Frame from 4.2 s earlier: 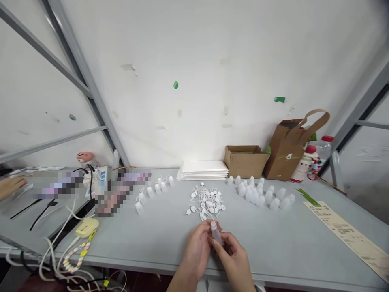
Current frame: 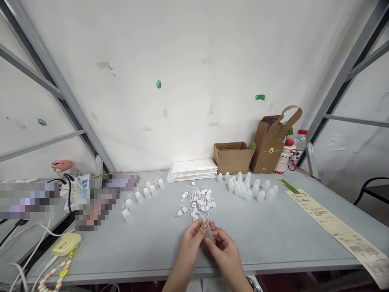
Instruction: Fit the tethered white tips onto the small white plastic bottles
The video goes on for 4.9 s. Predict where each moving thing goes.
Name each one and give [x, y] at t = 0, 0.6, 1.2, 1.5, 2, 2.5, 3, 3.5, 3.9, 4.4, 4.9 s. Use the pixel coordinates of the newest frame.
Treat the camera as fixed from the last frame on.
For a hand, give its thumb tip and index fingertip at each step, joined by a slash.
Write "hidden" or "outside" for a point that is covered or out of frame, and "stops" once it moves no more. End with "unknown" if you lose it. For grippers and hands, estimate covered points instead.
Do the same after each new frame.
left hand: [209, 221]/[214, 222] [211, 228]/[212, 218] [205, 226]/[206, 219] [204, 228]/[205, 216] [206, 228]/[208, 217] [202, 229]/[208, 219] [200, 231]/[207, 218] [200, 229]/[207, 218] [203, 226]/[208, 215] [202, 224]/[209, 215] [202, 225]/[204, 214]
right hand: [205, 237]/[206, 241] [205, 238]/[206, 244] [203, 240]/[198, 235] [203, 239]/[196, 233] [203, 238]/[203, 236] stops

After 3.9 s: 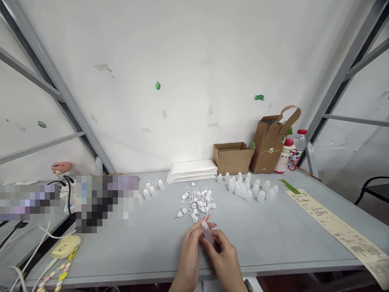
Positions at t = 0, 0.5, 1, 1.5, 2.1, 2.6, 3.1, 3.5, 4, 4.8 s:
left hand: [203, 227]/[208, 216] [201, 225]/[209, 216] [202, 226]/[204, 215] [198, 218]/[208, 216] [207, 221]/[212, 220] [207, 221]/[211, 221] [206, 224]/[208, 215] [203, 227]/[207, 214] stops

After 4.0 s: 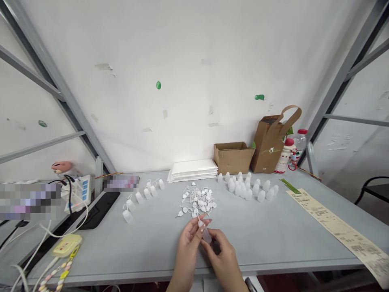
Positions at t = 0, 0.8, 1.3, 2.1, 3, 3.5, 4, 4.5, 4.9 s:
left hand: [204, 224]/[204, 216] [203, 225]/[205, 216] [203, 226]/[208, 219] [200, 227]/[207, 220] [204, 226]/[208, 223] [206, 226]/[210, 222] [206, 228]/[207, 215] [205, 227]/[212, 222] [202, 228]/[211, 221]
right hand: [204, 239]/[203, 234] [205, 237]/[202, 234] [204, 239]/[204, 240] [204, 238]/[205, 241] [206, 243]/[210, 247] [206, 237]/[208, 239] [206, 237]/[203, 232] [205, 238]/[207, 238] [206, 238]/[206, 239]

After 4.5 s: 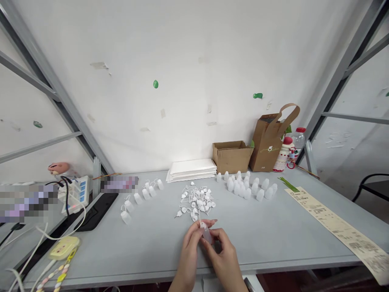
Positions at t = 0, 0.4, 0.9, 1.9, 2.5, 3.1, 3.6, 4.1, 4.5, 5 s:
left hand: [203, 227]/[211, 222] [201, 228]/[210, 221] [206, 228]/[212, 227] [205, 229]/[214, 224] [202, 226]/[209, 224] [204, 226]/[209, 229] [207, 223]/[211, 230] [203, 221]/[207, 228] [207, 226]/[211, 221] [207, 226]/[206, 217]
right hand: [204, 238]/[206, 238] [205, 238]/[205, 239] [204, 239]/[206, 240] [205, 240]/[207, 239] [204, 240]/[205, 237] [204, 240]/[212, 244] [205, 240]/[207, 238] [203, 239]/[198, 236] [204, 240]/[199, 235] [204, 238]/[201, 228]

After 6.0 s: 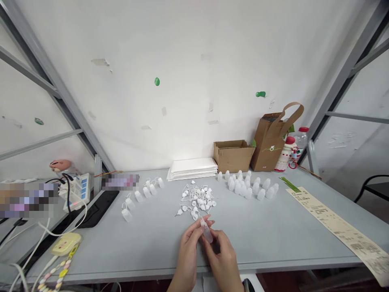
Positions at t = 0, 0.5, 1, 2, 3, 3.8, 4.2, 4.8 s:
white tethered tip: [180, 212] [180, 212] [180, 212] [180, 211] [193, 225] [196, 224] stops
left hand: [205, 224]/[208, 217] [202, 225]/[208, 216] [202, 228]/[207, 216] [180, 212]/[181, 210] [194, 227]/[194, 221] [197, 221]/[197, 220] [198, 222]/[196, 223] [196, 220]/[196, 219]

